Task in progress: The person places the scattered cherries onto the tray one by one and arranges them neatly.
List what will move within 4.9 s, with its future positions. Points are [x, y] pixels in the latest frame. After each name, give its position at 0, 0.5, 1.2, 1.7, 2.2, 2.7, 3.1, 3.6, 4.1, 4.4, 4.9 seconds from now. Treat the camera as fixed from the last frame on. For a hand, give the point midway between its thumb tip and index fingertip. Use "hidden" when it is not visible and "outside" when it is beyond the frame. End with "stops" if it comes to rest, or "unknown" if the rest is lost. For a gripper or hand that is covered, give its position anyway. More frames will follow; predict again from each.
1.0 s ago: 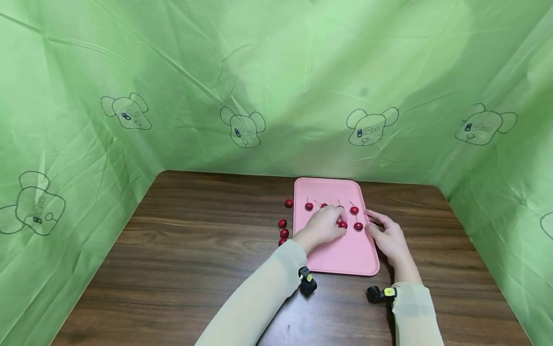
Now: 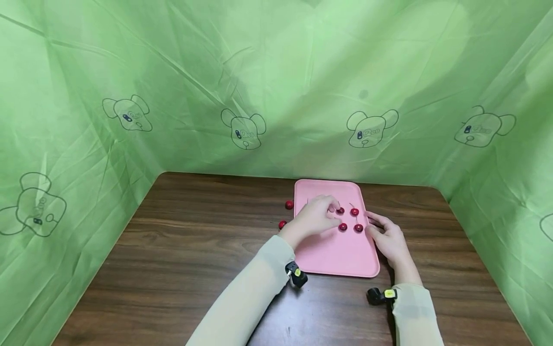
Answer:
left hand: [339, 216] [305, 203] [275, 211] [277, 220] [283, 224] [283, 226] [280, 224] stops

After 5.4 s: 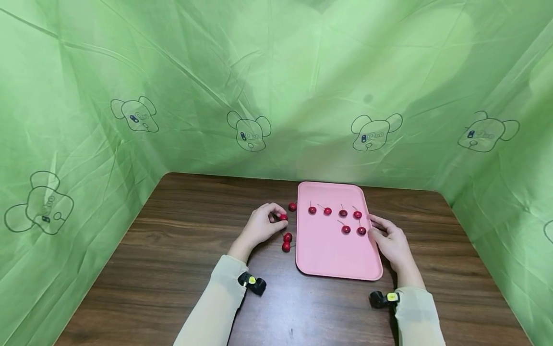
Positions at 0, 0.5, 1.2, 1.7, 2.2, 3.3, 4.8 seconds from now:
red cherry: [283, 217] [307, 217] [329, 224] stops
left hand: [285, 220] [309, 219] [331, 226] [331, 228] [331, 228] [322, 213] [283, 221]

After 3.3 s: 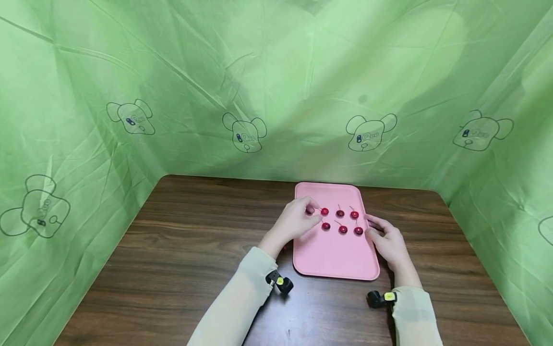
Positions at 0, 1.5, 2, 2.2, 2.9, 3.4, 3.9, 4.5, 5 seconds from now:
red cherry: [284, 237] [284, 237] [284, 237] [285, 238] [283, 230] [283, 227] stops
left hand: [318, 213] [279, 221] [285, 232] [285, 234] [284, 233] [285, 231] [283, 228] stops

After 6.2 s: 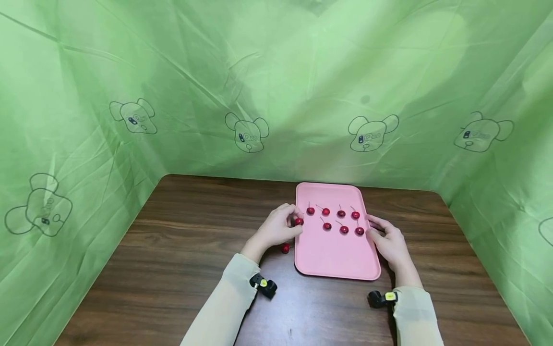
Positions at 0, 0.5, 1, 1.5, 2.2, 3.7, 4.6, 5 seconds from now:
red cherry: [298, 221] [325, 223] [315, 218] [311, 223] stops
left hand: [300, 225] [326, 227] [318, 221] [312, 226] [310, 225] [284, 246] stops

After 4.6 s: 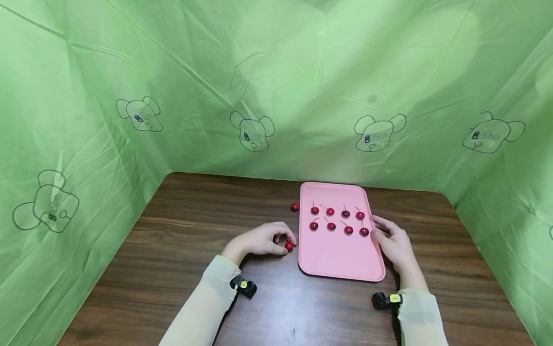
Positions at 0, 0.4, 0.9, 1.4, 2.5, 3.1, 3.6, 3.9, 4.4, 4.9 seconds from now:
red cherry: [289, 246] [288, 243] [287, 238] [295, 227] [345, 238] [367, 246] [369, 251] stops
left hand: [289, 250] [289, 248] [288, 243] [296, 233] [348, 242] [369, 250] [373, 255] [371, 254] [352, 222] [307, 188]

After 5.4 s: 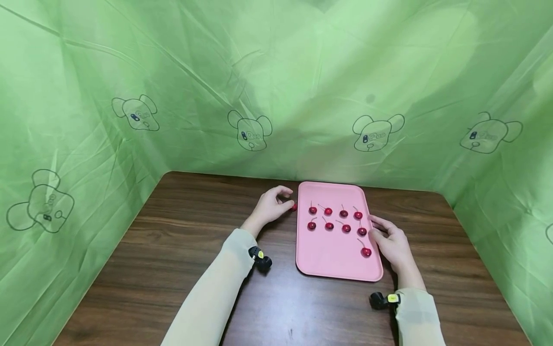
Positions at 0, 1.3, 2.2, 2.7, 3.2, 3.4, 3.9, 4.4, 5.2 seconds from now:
red cherry: [295, 207] [293, 206] [291, 205] [286, 199] [300, 201] [308, 208] [331, 231] [345, 246] hidden
left hand: [291, 198] [294, 207] [292, 208] [289, 201] [301, 204] [310, 211] [332, 236] [346, 250] unknown

